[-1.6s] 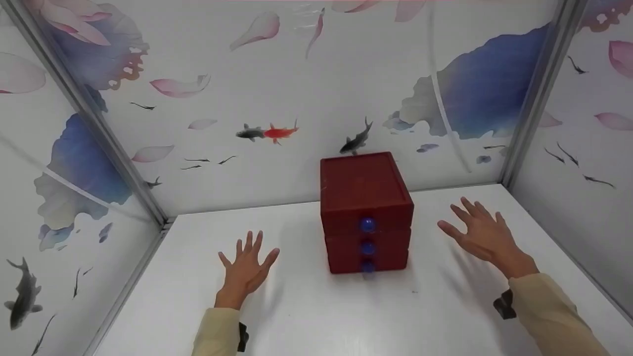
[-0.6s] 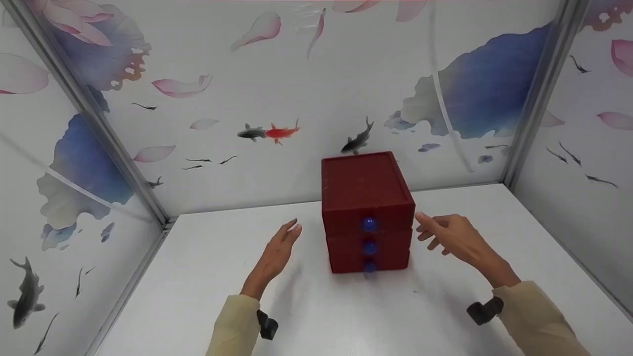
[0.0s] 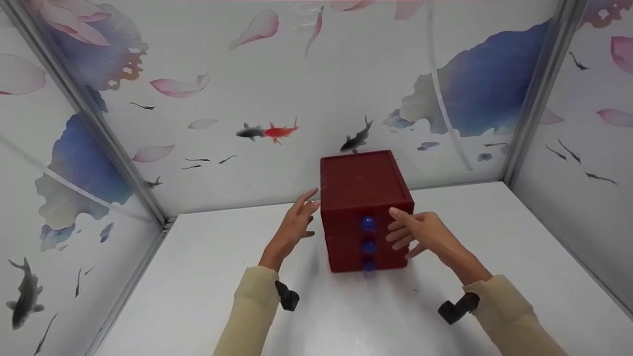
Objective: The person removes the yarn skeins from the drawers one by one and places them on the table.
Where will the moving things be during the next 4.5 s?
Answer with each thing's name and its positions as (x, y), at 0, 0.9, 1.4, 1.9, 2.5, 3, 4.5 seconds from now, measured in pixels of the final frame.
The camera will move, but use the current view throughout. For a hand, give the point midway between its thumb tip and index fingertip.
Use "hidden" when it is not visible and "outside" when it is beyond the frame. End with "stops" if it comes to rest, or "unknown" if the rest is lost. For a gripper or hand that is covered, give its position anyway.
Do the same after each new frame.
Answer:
red top drawer with blue knob: (368, 219) (368, 219) (370, 219) (373, 236) (379, 256) (384, 268) (384, 268)
pair of orange yarn balls: hidden hidden hidden (367, 238) (367, 238) (367, 238) (366, 251)
left hand: (322, 196) (336, 193) stops
right hand: (395, 221) (370, 223) (373, 226) (376, 241) (382, 263) (386, 276) (374, 241)

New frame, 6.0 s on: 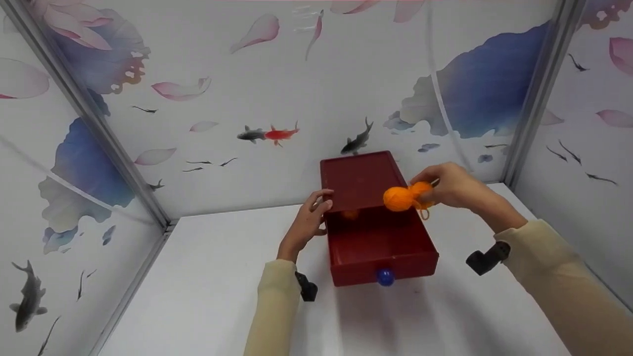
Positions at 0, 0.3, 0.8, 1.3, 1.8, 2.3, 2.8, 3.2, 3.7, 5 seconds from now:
red top drawer with blue knob: (384, 269) (384, 269) (384, 269) (384, 269) (384, 269) (384, 269) (384, 269) (384, 269) (384, 269) (382, 282)
pair of orange yarn balls: (409, 198) (425, 184) (431, 192) (439, 213) (443, 230) stops
right hand: (418, 194) (435, 183) (442, 194) (450, 218) (457, 235) (452, 216) (436, 187) (402, 190) (379, 224) (368, 263)

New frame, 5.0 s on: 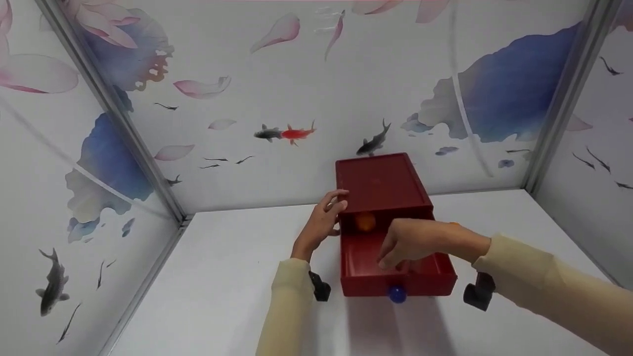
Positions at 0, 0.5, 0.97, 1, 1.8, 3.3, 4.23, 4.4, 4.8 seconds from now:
small orange yarn skein: (366, 222) (366, 222) (364, 223) (364, 224) (379, 238) (457, 198) (497, 211) (503, 217) (504, 228)
right hand: (384, 266) (374, 235) (371, 237) (370, 236) (380, 244) (453, 201) (493, 211) (501, 215) (506, 228)

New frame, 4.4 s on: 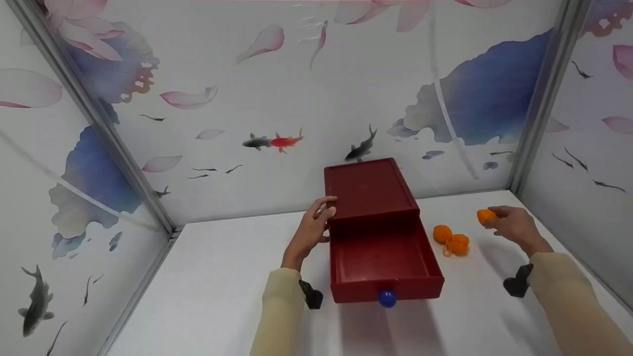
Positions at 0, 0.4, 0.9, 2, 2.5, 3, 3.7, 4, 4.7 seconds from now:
small orange yarn skein: (488, 218) (490, 228) (489, 241) stops
right hand: (486, 216) (492, 228) (491, 241) (470, 203) (453, 229) (416, 288) (389, 302) (385, 300) (386, 290)

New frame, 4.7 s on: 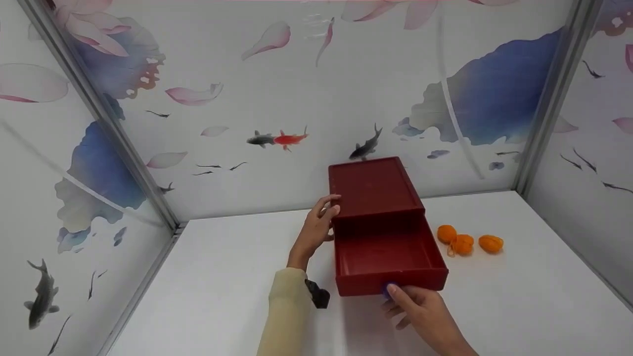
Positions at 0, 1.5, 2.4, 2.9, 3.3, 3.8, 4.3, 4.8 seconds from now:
red top drawer with blue knob: (391, 282) (380, 232) (379, 226) stops
red middle drawer with blue knob: hidden hidden (377, 251) (377, 251) (379, 251) (378, 252) (378, 260) (382, 271)
right hand: (390, 290) (381, 242) (380, 235) (384, 260) (381, 256) (379, 255) (377, 265) (380, 276)

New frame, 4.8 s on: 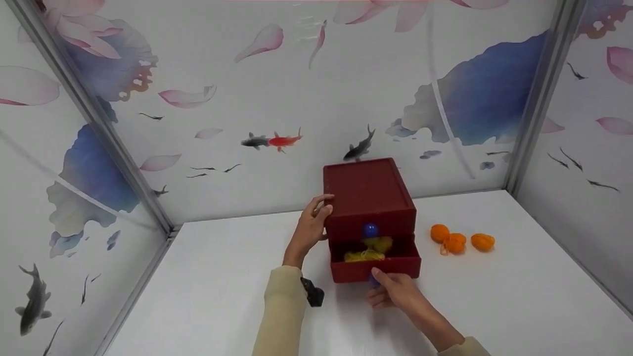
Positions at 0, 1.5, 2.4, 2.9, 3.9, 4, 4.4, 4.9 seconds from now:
red middle drawer with blue knob: (376, 270) (382, 301) (387, 316) stops
yellow yarn skein: (364, 256) (364, 256) (364, 256) (364, 256) (366, 298) (365, 297) (371, 286) (406, 246)
right hand: (375, 275) (383, 314) (391, 334) (384, 301) (371, 298) (372, 297) (380, 280) (417, 244)

